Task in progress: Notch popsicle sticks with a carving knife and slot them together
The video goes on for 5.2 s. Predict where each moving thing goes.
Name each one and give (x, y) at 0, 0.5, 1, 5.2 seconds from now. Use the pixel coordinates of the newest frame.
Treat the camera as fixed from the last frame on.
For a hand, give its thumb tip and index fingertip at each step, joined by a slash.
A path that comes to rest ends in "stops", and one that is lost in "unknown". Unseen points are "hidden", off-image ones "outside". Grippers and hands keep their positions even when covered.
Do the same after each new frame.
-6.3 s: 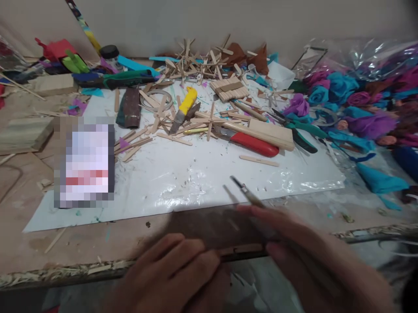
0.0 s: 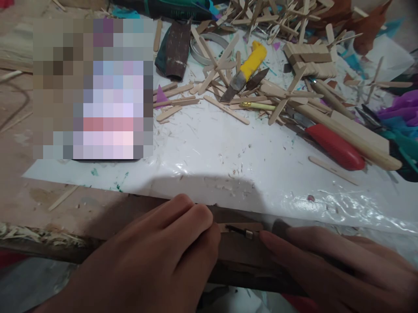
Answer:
carving knife with olive handle: (289, 246) (290, 244) (294, 241) (341, 255)
left hand: (221, 240)/(225, 242) (216, 245)/(224, 242) (220, 247)/(229, 242) (209, 237)/(222, 254)

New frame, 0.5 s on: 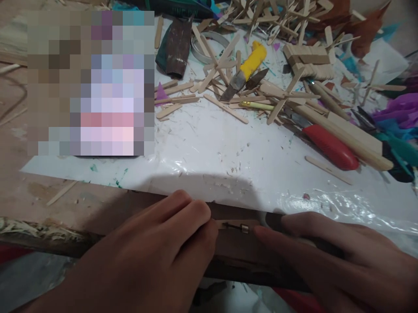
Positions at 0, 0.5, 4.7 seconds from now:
carving knife with olive handle: (287, 241) (291, 238) (335, 251)
left hand: (215, 240)/(223, 238) (219, 243)/(228, 238) (208, 233)/(220, 250)
right hand: (312, 252)/(265, 233) (318, 253)/(268, 236) (287, 246)/(284, 235)

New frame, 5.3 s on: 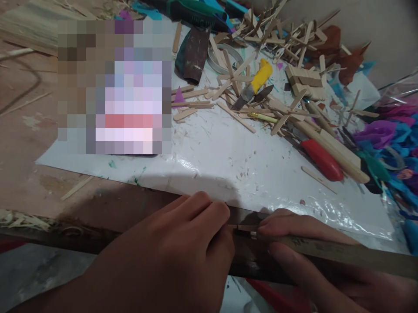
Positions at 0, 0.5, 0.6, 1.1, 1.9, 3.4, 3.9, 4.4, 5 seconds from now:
carving knife with olive handle: (327, 250) (309, 211) (321, 214) (264, 184) (257, 178) hidden (275, 185) (271, 181) (268, 178)
notched popsicle stick: (236, 228) (228, 225) (229, 224) (222, 221) hidden hidden (220, 208) stops
left hand: (222, 229)/(237, 246) (211, 239)/(235, 247) (210, 232)/(229, 250) (218, 229)/(230, 246) unknown
right hand: (283, 243)/(276, 236) (280, 227)/(271, 231) (295, 230)/(280, 233) (259, 213)/(251, 207) (265, 215)/(253, 194) unknown

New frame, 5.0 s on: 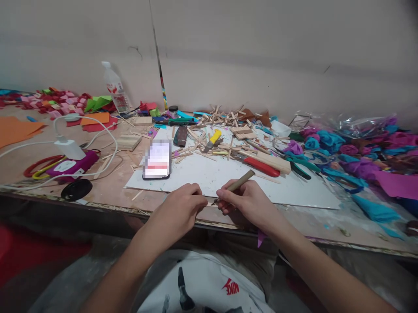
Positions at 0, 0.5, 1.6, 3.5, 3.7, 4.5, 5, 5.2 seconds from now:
carving knife with olive handle: (235, 186) (235, 188) (251, 183) (222, 168) stops
notched popsicle stick: (210, 203) (211, 205) (217, 211) (218, 193) (220, 194) (218, 187) (219, 191) (217, 192)
thin wooden stick: hidden hidden hidden hidden hidden (254, 176) (233, 181) (231, 183)
right hand: (225, 196)/(223, 194) (225, 194)/(224, 197) (249, 179)/(248, 173) (233, 206)/(234, 196) (233, 204)/(234, 193) (265, 182)/(265, 177) (243, 188)/(238, 189) (245, 192)/(238, 193)

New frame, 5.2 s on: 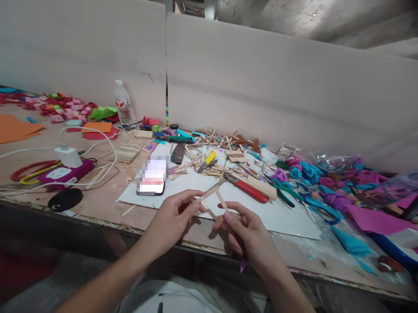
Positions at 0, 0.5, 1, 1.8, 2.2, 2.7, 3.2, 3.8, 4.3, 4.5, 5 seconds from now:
carving knife with olive handle: (212, 190) (212, 190) (212, 190) (212, 190) (212, 190) (212, 190) (212, 190) (214, 188) (240, 207) (238, 213) (239, 216)
notched popsicle stick: (208, 211) (219, 214) (217, 214) (215, 218) (217, 215) (212, 218) (210, 236) (216, 233) stops
thin wooden stick: (223, 203) (230, 200) (225, 201) (224, 207) (224, 206) (212, 211) (211, 212) (218, 212) stops
left hand: (217, 208)/(217, 204) (224, 221)/(222, 232) (224, 222)/(221, 232) (220, 221)/(219, 240) (219, 218)/(220, 232) (209, 219)/(212, 216) (211, 233)/(209, 246) (213, 235)/(216, 244) (216, 265)/(215, 246) (211, 257)/(214, 247) (207, 254)/(214, 250)
right hand: (235, 214)/(228, 214) (240, 216)/(231, 201) (235, 220)/(230, 202) (234, 223)/(227, 207) (236, 219)/(228, 207) (231, 223)/(225, 229) (229, 228)/(229, 227) (238, 198)/(229, 197) (233, 205)/(235, 215) (232, 212)/(235, 228) (229, 213)/(235, 228)

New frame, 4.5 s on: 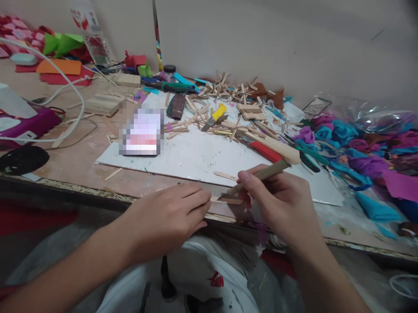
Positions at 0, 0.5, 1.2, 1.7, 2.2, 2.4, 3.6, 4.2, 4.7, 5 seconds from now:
carving knife with olive handle: (256, 178) (257, 182) (249, 179) (244, 182) (264, 183) (258, 182) (252, 184) (250, 190) (305, 195) (267, 192)
left hand: (217, 224)/(221, 213) (212, 221)/(220, 216) (214, 221)/(222, 217) (218, 222)/(218, 218) (214, 223)/(221, 216) (212, 222)/(222, 216) (211, 221)/(214, 223) (212, 222)/(213, 222) (215, 222)/(215, 220) (212, 220)/(218, 218)
right hand: (248, 176)/(249, 195) (243, 178)/(249, 195) (237, 181)/(243, 199) (233, 188)/(241, 207) (252, 178)/(253, 194) (243, 179)/(246, 194) (238, 182)/(244, 200) (235, 189)/(241, 207) (264, 188)/(265, 198) (252, 188)/(253, 201)

